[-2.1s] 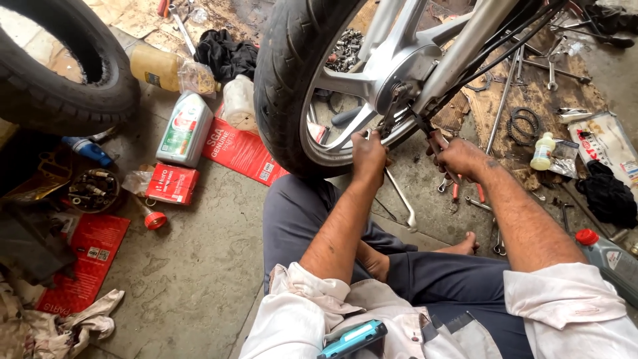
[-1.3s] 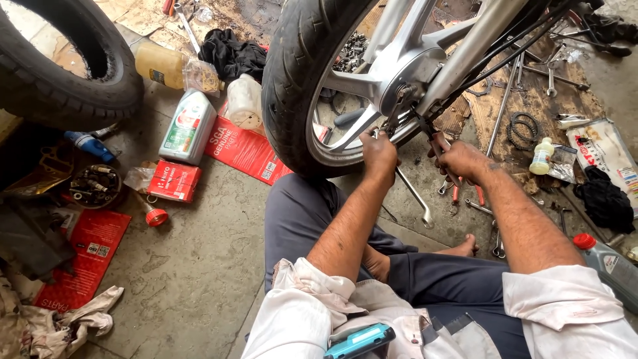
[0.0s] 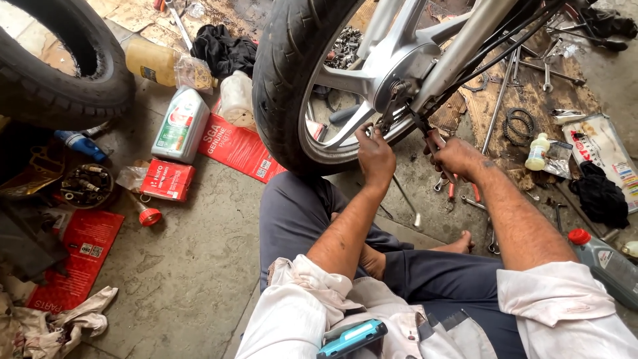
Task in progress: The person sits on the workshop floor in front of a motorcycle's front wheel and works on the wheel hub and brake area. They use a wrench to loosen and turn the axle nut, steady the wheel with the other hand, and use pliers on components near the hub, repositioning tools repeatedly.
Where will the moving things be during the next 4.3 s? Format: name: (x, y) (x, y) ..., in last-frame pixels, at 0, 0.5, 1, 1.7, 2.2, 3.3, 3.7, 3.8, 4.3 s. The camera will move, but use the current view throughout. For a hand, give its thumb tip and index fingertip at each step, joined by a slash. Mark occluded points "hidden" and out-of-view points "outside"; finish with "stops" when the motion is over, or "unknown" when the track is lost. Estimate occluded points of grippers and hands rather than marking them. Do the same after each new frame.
silver offset ring wrench: (396, 179) (388, 187) (387, 179) (398, 180) (391, 183) (386, 188) (398, 176) (397, 173) (376, 177)

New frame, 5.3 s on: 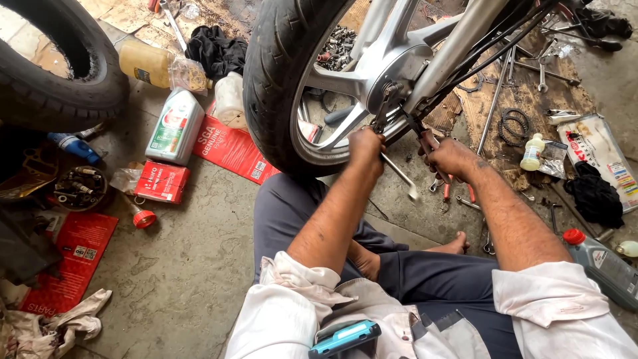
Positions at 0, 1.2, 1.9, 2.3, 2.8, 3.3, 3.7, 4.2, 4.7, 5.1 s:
silver offset ring wrench: (391, 164) (384, 185) (383, 175) (395, 176) (374, 183) (383, 167) (387, 158) (389, 187) (388, 189) (370, 178)
left hand: (369, 133)/(376, 132) (372, 136)/(365, 127) (368, 130)/(368, 130) (373, 135)/(370, 135) (368, 141)/(361, 130) (369, 132)/(374, 136) (375, 134)/(379, 133) (372, 135)/(364, 128) stops

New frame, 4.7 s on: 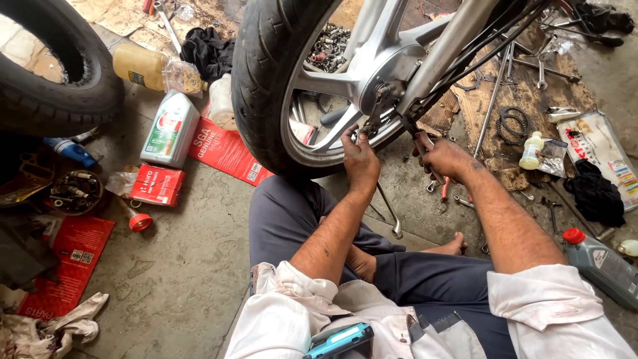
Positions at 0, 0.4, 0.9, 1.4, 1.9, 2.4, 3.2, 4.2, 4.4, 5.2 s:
silver offset ring wrench: (381, 188) (363, 178) (381, 180) (378, 182) (378, 184) (375, 166) (387, 178) (378, 185) (384, 170) (376, 174)
left hand: (361, 136)/(355, 127) (363, 138)/(356, 126) (360, 132)/(357, 131) (364, 136)/(359, 129) (359, 130)/(352, 127) (357, 134)/(365, 135) (363, 136)/(358, 135) (358, 132)/(355, 128) (363, 133)/(362, 134) (359, 133)/(360, 135)

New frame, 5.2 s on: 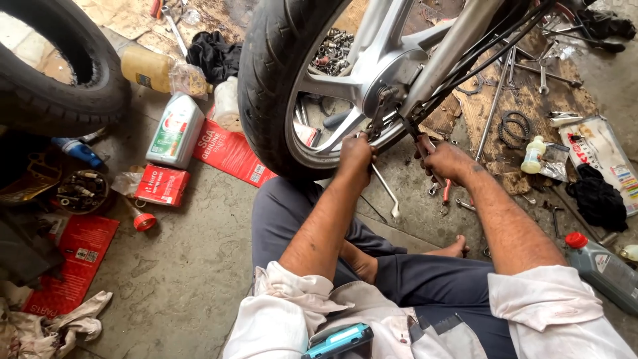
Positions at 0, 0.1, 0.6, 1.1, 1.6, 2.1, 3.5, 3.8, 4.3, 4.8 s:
silver offset ring wrench: (379, 175) (383, 172) (374, 185) (378, 186) (367, 217) (402, 207) (427, 215) (427, 217) (418, 211) (372, 221)
red-handled pliers: (424, 145) (422, 143) (424, 143) (426, 143) (433, 181) (432, 212) (444, 217) (443, 217) (436, 213) (439, 222)
left hand: (363, 134)/(364, 136) (366, 134)/(370, 137) (366, 143)/(359, 130) (365, 137)/(361, 133) (340, 188)/(346, 171) (391, 184)/(384, 185) (423, 120)/(451, 119) (428, 121)/(451, 121) (407, 194)/(379, 169) (371, 187)/(372, 184)
right hand: (422, 165)/(427, 169) (422, 164)/(426, 169) (423, 165)/(428, 170) (423, 165)/(427, 169) (439, 203)/(428, 182) (429, 221)/(427, 220) (435, 227)/(436, 229) (435, 227)/(435, 227) (427, 229)/(430, 227) (441, 255)/(436, 225)

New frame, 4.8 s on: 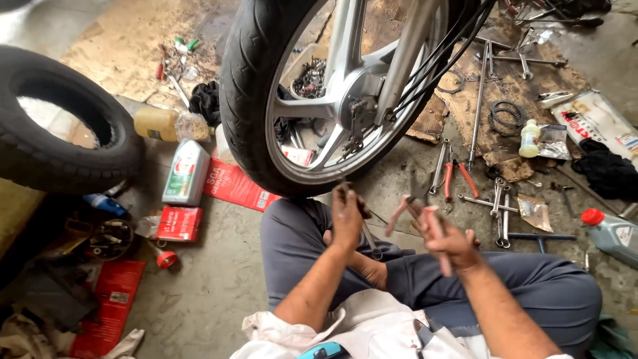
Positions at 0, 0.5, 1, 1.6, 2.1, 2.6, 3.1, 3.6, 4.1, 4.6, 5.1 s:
silver offset ring wrench: (361, 221) (350, 213) (354, 208) (345, 196) (356, 187) (356, 186) (353, 186) (366, 159) (354, 187) (376, 167) (353, 188)
red-handled pliers: (418, 210) (415, 191) (411, 143) stops
left hand: (354, 191)/(356, 188) (341, 188)/(341, 181) (346, 186)/(345, 180) (340, 168)/(326, 152) (353, 161)/(336, 147) (351, 160)/(335, 146) (350, 160)/(337, 144) (342, 148)/(348, 144) (349, 161)/(332, 145) (346, 154)/(341, 147) (346, 162)/(330, 145)
right hand: (424, 241)/(416, 214) (420, 210)/(407, 190) (423, 165)/(412, 149) (414, 159)/(412, 152) (414, 159)/(412, 156) stops

